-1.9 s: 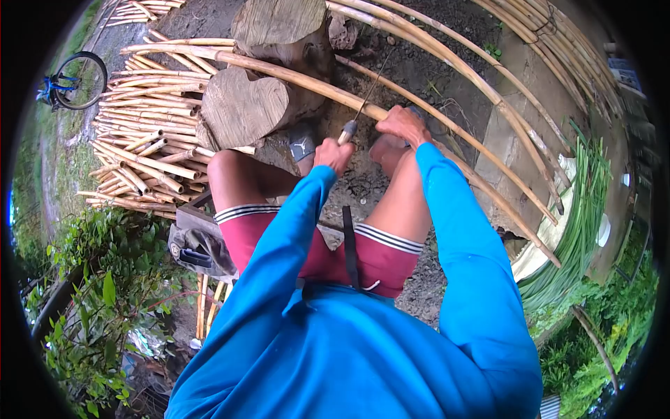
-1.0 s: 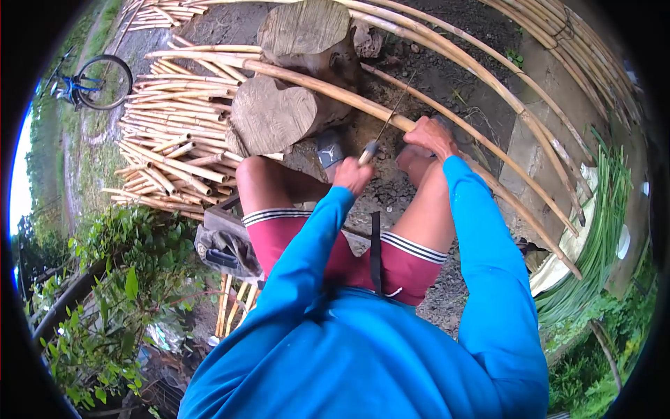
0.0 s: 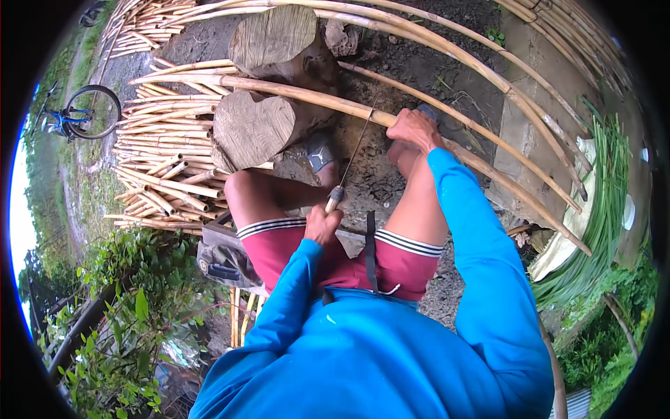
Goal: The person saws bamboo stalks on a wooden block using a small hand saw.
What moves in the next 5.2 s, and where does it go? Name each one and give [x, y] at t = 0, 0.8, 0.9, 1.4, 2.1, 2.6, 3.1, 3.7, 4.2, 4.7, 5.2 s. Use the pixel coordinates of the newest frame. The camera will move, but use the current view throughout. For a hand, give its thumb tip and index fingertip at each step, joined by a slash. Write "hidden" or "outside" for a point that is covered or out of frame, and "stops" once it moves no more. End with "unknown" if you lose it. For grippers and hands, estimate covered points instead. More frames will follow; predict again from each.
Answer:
small hand saw: [345, 170] [366, 130] [369, 126] [360, 152] [353, 166] [360, 149] [363, 134] [362, 125] [361, 135] [344, 172] [346, 174]
left hand: [342, 215]/[337, 206] [361, 168]/[353, 176] [365, 165]/[358, 176] [359, 187]/[351, 200] [343, 214]/[339, 211] [353, 186]/[346, 188] [354, 175]/[348, 186] [354, 173]/[347, 171] [356, 175]/[347, 181] [337, 217]/[330, 222] [340, 216]/[333, 219]
right hand: [396, 129]/[404, 124] [397, 136]/[410, 135] [394, 136]/[409, 135] [401, 137]/[412, 138] [404, 137]/[410, 139] [406, 139]/[407, 139] [403, 132]/[406, 128] [400, 133]/[405, 128] [404, 135]/[408, 131] stops

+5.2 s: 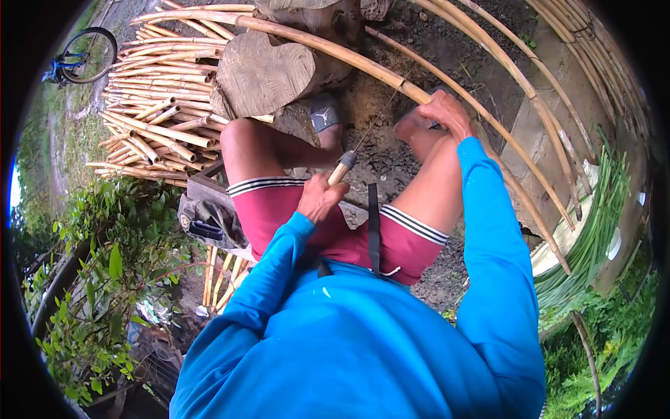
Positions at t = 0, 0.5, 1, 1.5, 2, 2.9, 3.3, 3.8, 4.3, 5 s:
small hand saw: [362, 139] [364, 130] [360, 141] [363, 106] [372, 104] [364, 113] [349, 125] [347, 139] [335, 136] [340, 98]
long bamboo stalk: [362, 64] [361, 64] [365, 64] [348, 53] [348, 54] [360, 48] [349, 45] [349, 45] [350, 43] [321, 41]
left hand: [350, 184]/[339, 186] [352, 173]/[343, 171] [342, 183]/[336, 179] [352, 153]/[344, 156] [361, 148]/[355, 151] [361, 149]/[359, 146] [344, 159]/[346, 156] [340, 181]/[341, 171] [334, 185]/[332, 170] [334, 152]/[333, 153]
right hand: [428, 114]/[431, 113] [426, 111]/[429, 106] [427, 112]/[432, 110] [417, 101]/[428, 100] [414, 103]/[427, 100] [415, 98]/[430, 103] [413, 100]/[424, 104] [417, 98]/[432, 98] [419, 88]/[435, 85] [420, 106]/[433, 107]

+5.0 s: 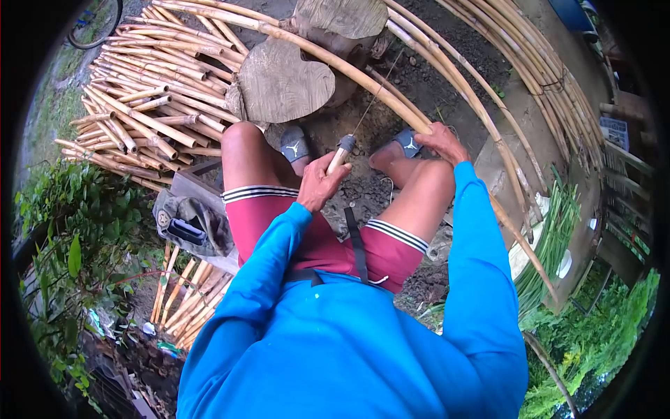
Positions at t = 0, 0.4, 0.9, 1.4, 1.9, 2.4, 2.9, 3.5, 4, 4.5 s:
small hand saw: [360, 122] [375, 124] [385, 123] [385, 119] [386, 117] [385, 119] [389, 115] [369, 138] [365, 141] [390, 115]
long bamboo stalk: [341, 67] [353, 76] [360, 83] [359, 82] [359, 82] [359, 84] [360, 82] [363, 85] stops
left hand: [348, 167]/[342, 169] [362, 165]/[351, 171] [367, 161]/[359, 161] [370, 152]/[361, 156] [369, 149]/[356, 160] [368, 150]/[354, 161] [372, 147]/[356, 157] [357, 172]/[344, 173] [350, 177]/[339, 179] [367, 156]/[354, 163]

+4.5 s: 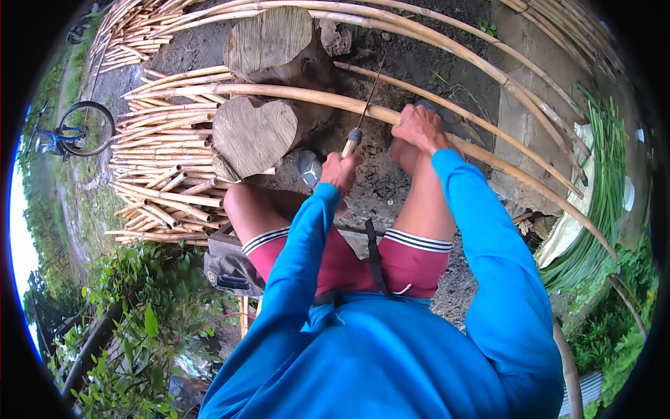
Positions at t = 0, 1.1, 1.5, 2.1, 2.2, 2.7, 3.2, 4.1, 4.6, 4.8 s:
small hand saw: [363, 115] [362, 121] [363, 119] [355, 140] [364, 118] [344, 160] [342, 166] [358, 124] [366, 105] [345, 163]
left hand: [356, 167]/[350, 178] [358, 165]/[355, 176] [352, 171]/[348, 180] [349, 185]/[345, 184] [359, 163]/[354, 171] [343, 200]/[335, 199] [338, 210]/[336, 215] [353, 168]/[351, 173] [358, 158]/[357, 164] [342, 200]/[341, 195]

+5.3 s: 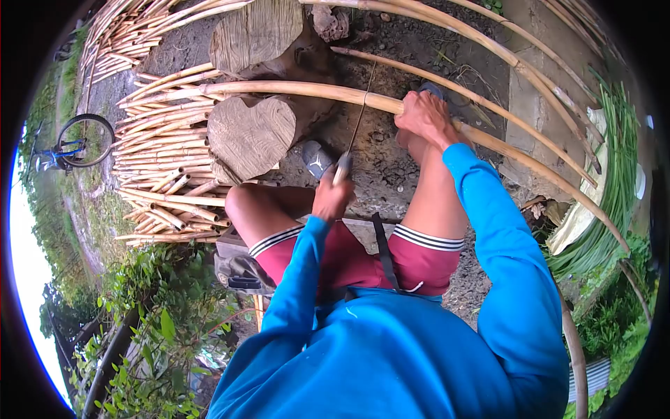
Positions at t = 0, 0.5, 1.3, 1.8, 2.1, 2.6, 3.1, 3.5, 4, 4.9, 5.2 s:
small hand saw: [353, 138] [365, 95] [351, 157] [356, 145] [358, 159] [348, 162] [358, 150] [355, 162] [354, 159] [349, 167] [355, 135]
long bamboo stalk: [325, 91] [325, 89] [326, 88] [329, 90] [333, 92] [330, 90] [332, 89] [332, 87] [326, 82] stops
left hand: [353, 182]/[349, 188] [362, 150]/[358, 159] [350, 197]/[346, 203] [356, 181]/[350, 191] [359, 194]/[352, 194] [345, 211]/[340, 219] [357, 188]/[353, 197] [353, 204]/[348, 206] [350, 202]/[348, 202] [340, 208]/[340, 205] [347, 181]/[346, 178]

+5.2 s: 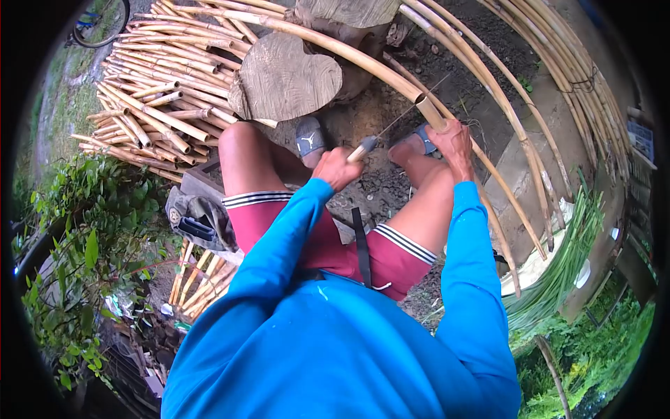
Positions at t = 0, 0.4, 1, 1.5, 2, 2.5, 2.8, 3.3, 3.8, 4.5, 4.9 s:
small hand saw: [385, 129] [378, 135] [396, 148] [326, 111] [320, 106] [267, 112] [238, 118] [247, 111] [243, 107] [250, 97] [246, 100]
long bamboo stalk: [377, 68] [322, 34] [322, 34] [322, 34] [322, 34] [322, 34] [322, 34] [322, 34] [322, 34] [322, 34] hidden
shorter bamboo piece: hidden [442, 113] [464, 135] [567, 238] hidden outside outside [299, 41] [252, 59] [268, 48] [254, 32]
left hand: [359, 164]/[355, 162] [350, 169]/[341, 169] [368, 176]/[362, 171] [331, 160]/[326, 166] [327, 158]/[324, 166] unknown
right hand: [431, 124]/[439, 130] [431, 121]/[441, 125] [450, 141]/[459, 151] [597, 171]/[597, 185] unknown

